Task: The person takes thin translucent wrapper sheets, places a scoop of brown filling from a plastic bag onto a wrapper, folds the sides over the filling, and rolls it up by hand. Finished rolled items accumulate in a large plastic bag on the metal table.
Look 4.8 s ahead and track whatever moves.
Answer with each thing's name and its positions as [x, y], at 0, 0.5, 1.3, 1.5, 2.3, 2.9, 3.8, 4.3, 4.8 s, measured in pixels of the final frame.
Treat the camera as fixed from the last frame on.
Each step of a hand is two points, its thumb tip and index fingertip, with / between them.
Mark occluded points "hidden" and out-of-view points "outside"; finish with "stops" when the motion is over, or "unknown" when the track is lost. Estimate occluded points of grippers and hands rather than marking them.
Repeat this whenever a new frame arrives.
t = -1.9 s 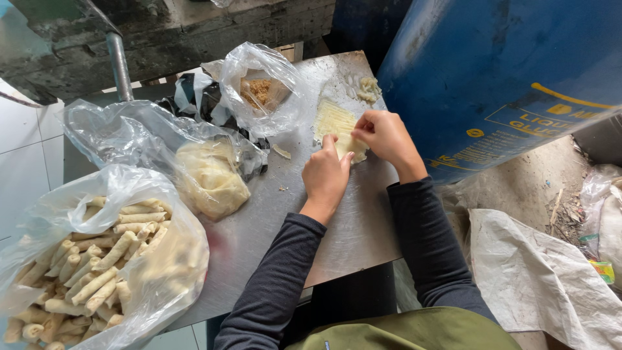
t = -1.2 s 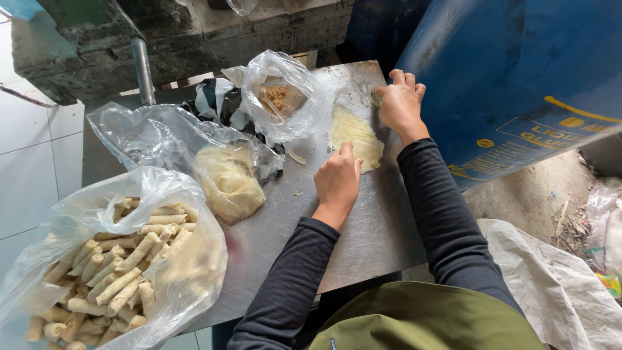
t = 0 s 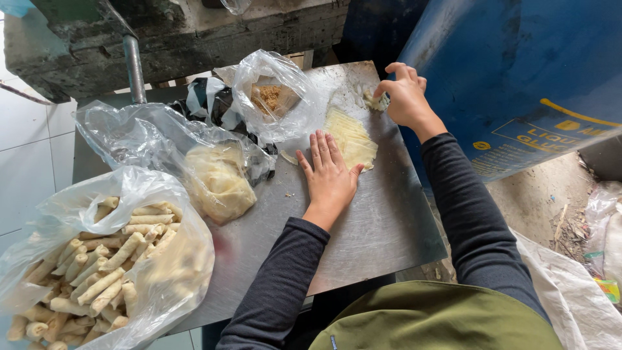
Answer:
right hand: [399, 106]/[376, 97] [378, 151]/[351, 145] [387, 129]/[347, 149] [376, 144]/[344, 151] [402, 98]/[375, 85] [413, 108]/[377, 103] [369, 133]/[343, 127] [379, 110]/[340, 112] [363, 105]/[327, 114]

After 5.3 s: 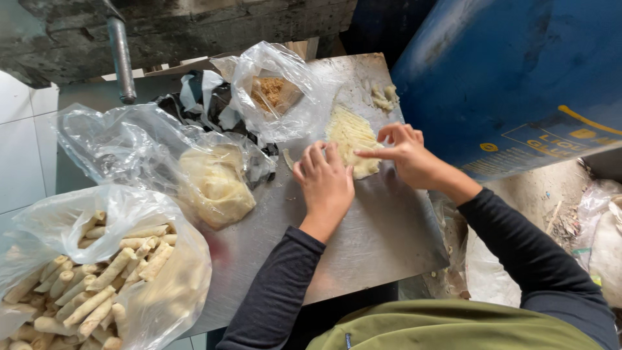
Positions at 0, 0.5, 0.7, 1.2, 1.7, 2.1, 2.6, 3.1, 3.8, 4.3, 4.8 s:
small clear plastic spoon: [268, 105] [268, 105] [268, 105] [268, 105] [268, 105] [268, 105] [268, 105] [268, 105] [268, 105] [265, 102] [284, 91]
thin pale wrapper sheet: hidden [360, 158] [360, 158] [362, 155] [375, 132] [308, 200] [316, 205] stops
left hand: [351, 168]/[333, 144] [352, 175]/[346, 172] [345, 173]/[342, 169] [355, 160]/[351, 151] [350, 173]/[353, 169] [293, 203]/[291, 197] [303, 210]/[296, 202] [303, 212]/[298, 201] [294, 211]/[292, 203] [293, 215]/[288, 212] [295, 215]/[290, 208]
right hand: [403, 158]/[357, 156] [395, 155]/[375, 141] [392, 168]/[384, 156] [367, 152]/[369, 151] [389, 123]/[386, 120] [324, 217]/[313, 205] [348, 214]/[337, 206] [354, 196]/[326, 194] [309, 142]/[309, 132] [285, 118]/[282, 112] [290, 99]/[289, 88]

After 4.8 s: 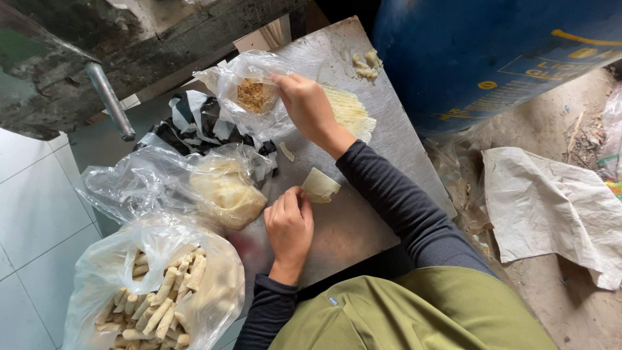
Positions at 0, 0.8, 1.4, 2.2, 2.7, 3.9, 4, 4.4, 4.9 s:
small clear plastic spoon: [266, 84] [275, 85] [313, 133] [338, 189] [307, 102] [266, 103] stops
left hand: [307, 196]/[300, 191] [302, 195]/[297, 188] [301, 196]/[295, 188] [303, 196]/[296, 187] [301, 197]/[300, 186] [318, 197]/[314, 189] [318, 196]/[314, 188] [312, 205]/[314, 194] [314, 185]/[311, 181]
right hand: [275, 87]/[272, 76] [290, 85]/[284, 83] [350, 133]/[342, 131] [379, 194]/[363, 189] [341, 111]/[333, 105] [332, 196]/[328, 185] [332, 197]/[324, 188] [330, 205]/[322, 192] [322, 183]/[328, 176]

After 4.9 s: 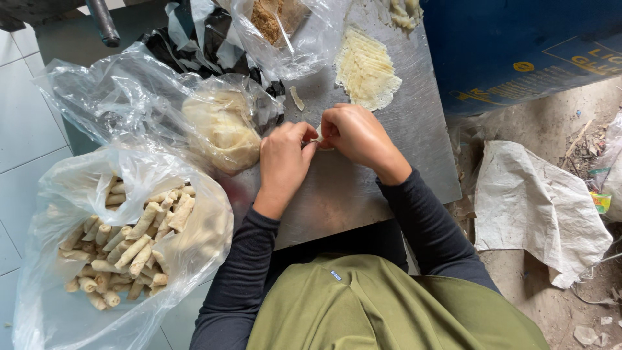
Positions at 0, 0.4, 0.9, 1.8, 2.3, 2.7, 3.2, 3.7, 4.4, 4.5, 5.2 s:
small clear plastic spoon: [284, 33] [284, 33] [284, 33] [284, 33] [284, 33] [284, 33] [284, 33] [284, 33] [284, 33] [286, 29] [293, 15]
thin pale wrapper sheet: [320, 139] [323, 136] [323, 134] [323, 103] [295, 148] hidden hidden hidden hidden hidden hidden
thin pale wrapper sheet: hidden hidden hidden hidden [376, 81] [370, 87] [374, 67] [331, 110] [337, 132] stops
left hand: [315, 143]/[313, 138] [317, 148]/[317, 146] [322, 138]/[319, 135] [319, 93]/[309, 92] [301, 155]/[285, 154] [139, 222]/[123, 224] [359, 100]/[364, 81] [324, 100]/[332, 102] [325, 131]/[318, 125] [325, 134]/[319, 125] [321, 136]/[319, 132]
right hand: [325, 142]/[333, 136] [329, 150]/[329, 146] [331, 142]/[335, 135] [327, 93]/[334, 89] [385, 87]/[386, 84] [370, 110]/[370, 101] [385, 50]/[384, 47] [346, 105]/[338, 101] [292, 47]/[301, 27] [289, 43]/[297, 28] [309, 19]/[307, 13]

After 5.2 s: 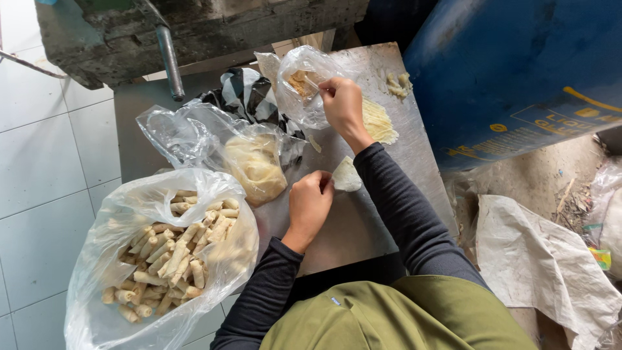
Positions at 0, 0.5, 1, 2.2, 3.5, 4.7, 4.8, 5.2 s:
small clear plastic spoon: [312, 85] [319, 91] [363, 177] [314, 90] [303, 97] stops
thin pale wrapper sheet: [346, 176] [346, 176] [346, 176] [348, 175] [345, 167] stops
left hand: [330, 180]/[329, 177] [328, 179]/[327, 174] [326, 177]/[322, 170] [333, 180]/[331, 170] [340, 176]/[337, 173] [339, 168]/[336, 167] stops
right hand: [322, 88]/[320, 84] [338, 101]/[334, 97] [389, 187]/[382, 181] [324, 95]/[335, 92] [353, 182]/[348, 172] [343, 170]/[349, 169] [342, 167]/[349, 166] [346, 171]/[349, 168]

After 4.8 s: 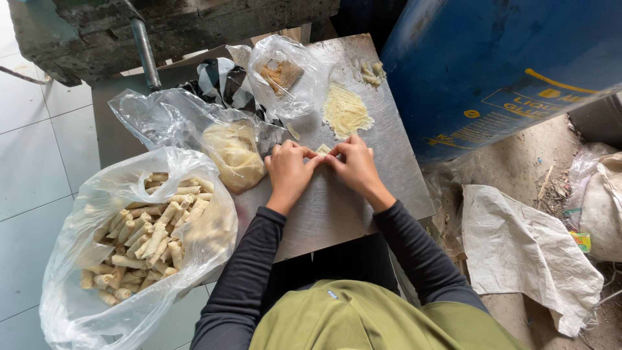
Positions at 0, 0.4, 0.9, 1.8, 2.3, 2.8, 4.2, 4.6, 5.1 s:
small clear plastic spoon: [281, 88] [281, 88] [281, 88] [281, 88] [281, 88] [281, 88] [279, 77] [290, 71] [291, 71]
thin pale wrapper sheet: hidden hidden hidden [347, 126] [346, 126] [353, 112] [329, 156] stops
left hand: [320, 160]/[313, 159] [318, 161]/[318, 159] [318, 157]/[317, 154] [324, 146]/[316, 142] [166, 208]/[140, 200] [341, 138]/[347, 126] [314, 161]/[310, 152] stops
right hand: [325, 158]/[331, 157] [328, 162]/[331, 158] [327, 154]/[330, 151] [355, 116]/[360, 116] [350, 139]/[348, 131] [366, 98]/[365, 98] [286, 79]/[279, 76] [304, 75]/[298, 71] [305, 74]/[301, 67]

